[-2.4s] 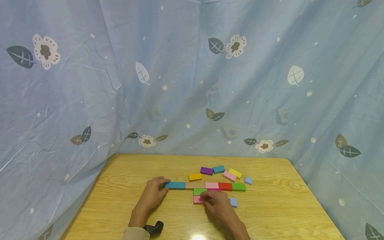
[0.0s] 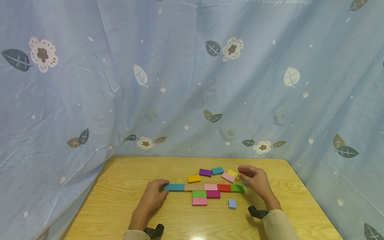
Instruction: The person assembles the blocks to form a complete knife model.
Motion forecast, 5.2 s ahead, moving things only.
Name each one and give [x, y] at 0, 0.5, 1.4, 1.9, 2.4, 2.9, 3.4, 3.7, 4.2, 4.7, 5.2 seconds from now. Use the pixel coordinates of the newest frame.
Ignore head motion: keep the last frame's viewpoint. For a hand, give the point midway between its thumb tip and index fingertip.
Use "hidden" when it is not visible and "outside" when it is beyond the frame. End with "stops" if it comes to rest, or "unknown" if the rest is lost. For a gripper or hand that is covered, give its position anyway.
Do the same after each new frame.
yellow rectangular block: [233, 174] [233, 174] [237, 173] [235, 185] [224, 195] [217, 198] [215, 201] stops
right hand: [240, 173] [239, 175] [243, 175] [242, 187] [230, 196] [223, 199] [220, 201] stops

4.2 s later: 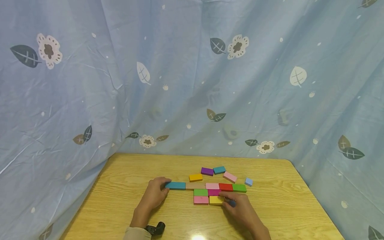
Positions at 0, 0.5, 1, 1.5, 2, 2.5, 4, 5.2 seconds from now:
right hand: [221, 201] [221, 201] [220, 201] [220, 200] [219, 200] [229, 181] [235, 177] [236, 183]

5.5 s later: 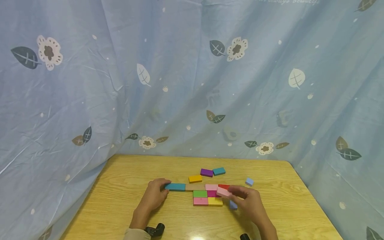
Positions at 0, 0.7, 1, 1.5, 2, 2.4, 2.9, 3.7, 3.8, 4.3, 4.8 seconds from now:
light pink rectangular block: [224, 193] [207, 206] [203, 208] stops
left hand: [170, 188] [170, 188] [170, 188] [170, 187] [170, 188] [170, 188] [171, 188] [177, 184] [183, 187] [201, 210] [202, 212]
right hand: [229, 194] [213, 206] [208, 210] [207, 211] [203, 212] [202, 210] [202, 209] [217, 189] [220, 184] [227, 170] [224, 169]

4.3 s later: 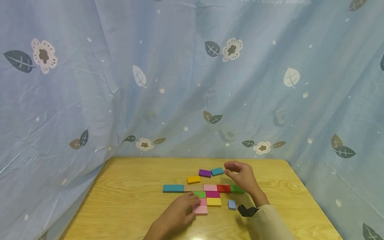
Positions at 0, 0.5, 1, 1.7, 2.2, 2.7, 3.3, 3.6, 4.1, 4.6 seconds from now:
short teal rectangular block: [217, 171] [217, 171] [217, 171] [223, 171] [234, 193] [237, 204] [218, 209] [216, 209] stops
right hand: [225, 170] [222, 168] [221, 170] [228, 172] [239, 194] [242, 205] [223, 208] [220, 209] stops

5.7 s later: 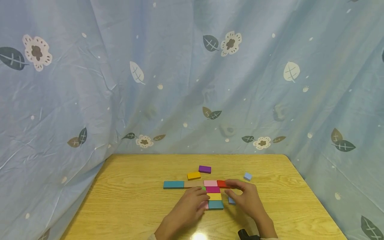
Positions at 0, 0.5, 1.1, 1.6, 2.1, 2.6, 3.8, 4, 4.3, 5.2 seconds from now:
purple rectangular block: [205, 169] [205, 169] [205, 169] [204, 170] [205, 169] [205, 169] [248, 184] [248, 184] [239, 182] [227, 191]
right hand: [225, 188] [223, 167] [213, 165] [210, 167] [209, 169] [209, 169] [254, 186] [254, 185] [245, 183] [232, 190]

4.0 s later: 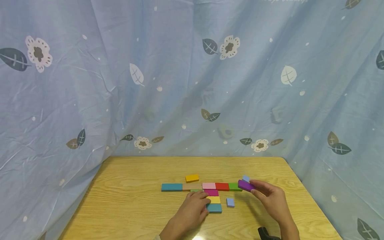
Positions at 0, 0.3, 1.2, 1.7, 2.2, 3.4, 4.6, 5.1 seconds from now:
purple rectangular block: [246, 185] [237, 184] [225, 193] [225, 193] stops
right hand: [252, 187] [244, 185] [230, 192] [229, 193] [229, 193] [223, 181] [196, 176] [195, 178]

